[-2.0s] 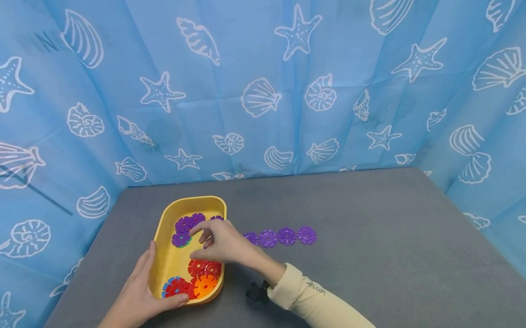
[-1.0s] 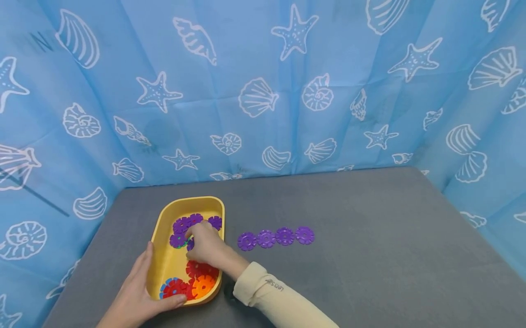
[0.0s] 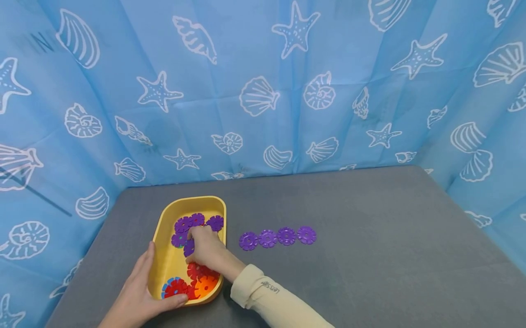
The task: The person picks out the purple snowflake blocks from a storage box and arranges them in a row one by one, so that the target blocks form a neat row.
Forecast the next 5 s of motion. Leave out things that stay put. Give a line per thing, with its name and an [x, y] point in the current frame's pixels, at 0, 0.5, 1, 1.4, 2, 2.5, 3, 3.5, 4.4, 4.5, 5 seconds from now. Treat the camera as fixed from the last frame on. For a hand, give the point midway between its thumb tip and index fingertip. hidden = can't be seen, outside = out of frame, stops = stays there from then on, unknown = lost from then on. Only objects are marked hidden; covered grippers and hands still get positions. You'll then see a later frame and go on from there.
purple snowflake block: [189, 248] [187, 253] [179, 250] [176, 244] [200, 241] [246, 236] [295, 231] [329, 231] [323, 232] stops
right hand: [192, 250] [187, 256] [177, 253] [176, 246] [200, 242] [247, 237] [297, 233] [331, 232] [318, 229] [311, 227] [243, 228]

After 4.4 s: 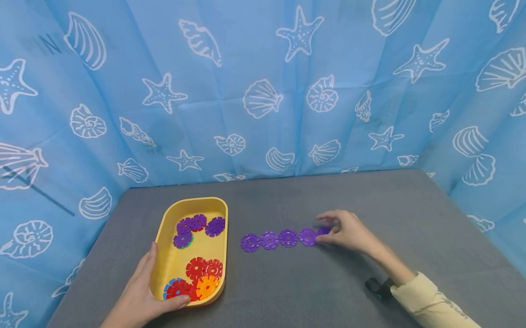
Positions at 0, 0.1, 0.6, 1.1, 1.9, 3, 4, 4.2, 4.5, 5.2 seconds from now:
purple snowflake block: [215, 227] [215, 227] [215, 227] [215, 227] [215, 227] [197, 245] [195, 249] [193, 248] [189, 245] [197, 239]
right hand: [320, 231] [313, 229] [246, 229] [197, 233] [196, 237] [200, 251] [193, 252] [191, 251] [187, 249] [195, 242]

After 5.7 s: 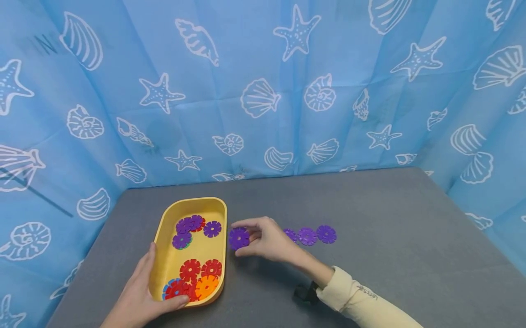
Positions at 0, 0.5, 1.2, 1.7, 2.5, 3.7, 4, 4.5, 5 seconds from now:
purple snowflake block: [239, 239] [307, 237] [347, 230] [346, 229] hidden [344, 231] stops
purple snowflake block: [212, 229] [212, 229] [212, 229] [212, 229] [212, 229] [212, 229] [212, 229] [203, 237] [194, 245]
right hand: [239, 241] [308, 240] [347, 234] [345, 232] [309, 218] [191, 234] [189, 243] [183, 255] [199, 247]

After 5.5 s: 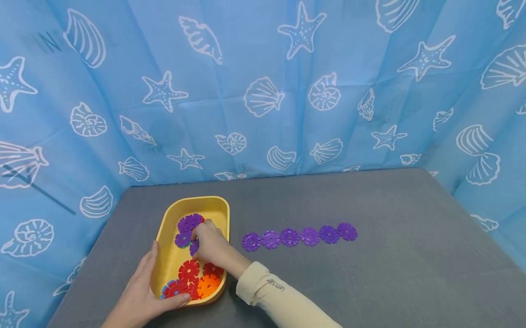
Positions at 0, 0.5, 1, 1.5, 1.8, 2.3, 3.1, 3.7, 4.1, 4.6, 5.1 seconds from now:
purple snowflake block: [195, 247] [193, 250] [185, 244] [192, 248] [217, 249] [281, 242] [362, 229] [367, 229] stops
right hand: [196, 250] [193, 254] [183, 248] [190, 251] [216, 252] [282, 245] [362, 230] [367, 231] [367, 231] [349, 221] [295, 218]

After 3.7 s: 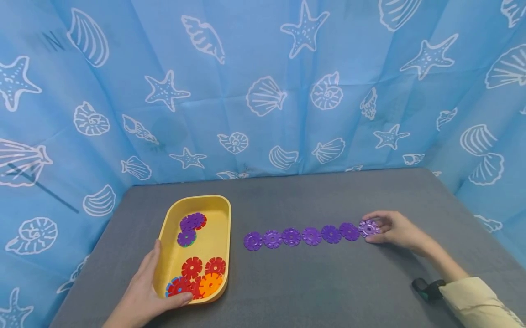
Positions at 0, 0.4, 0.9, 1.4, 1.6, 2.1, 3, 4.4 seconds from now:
right hand: [369, 231] [369, 231] [351, 221] [297, 218] [270, 220] [203, 234] [187, 245] [192, 248]

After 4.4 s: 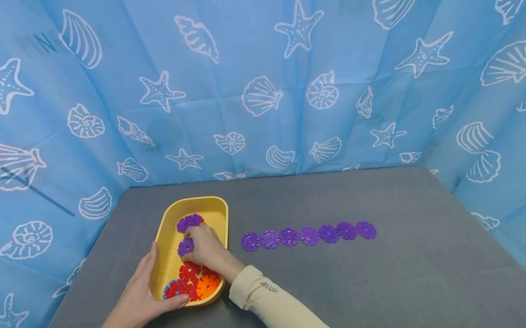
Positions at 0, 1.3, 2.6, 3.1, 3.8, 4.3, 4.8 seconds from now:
purple snowflake block: [186, 247] [174, 250] [260, 241] [342, 228] [386, 230] [385, 228] [385, 226]
right hand: [189, 250] [174, 252] [264, 242] [345, 228] [391, 229] stops

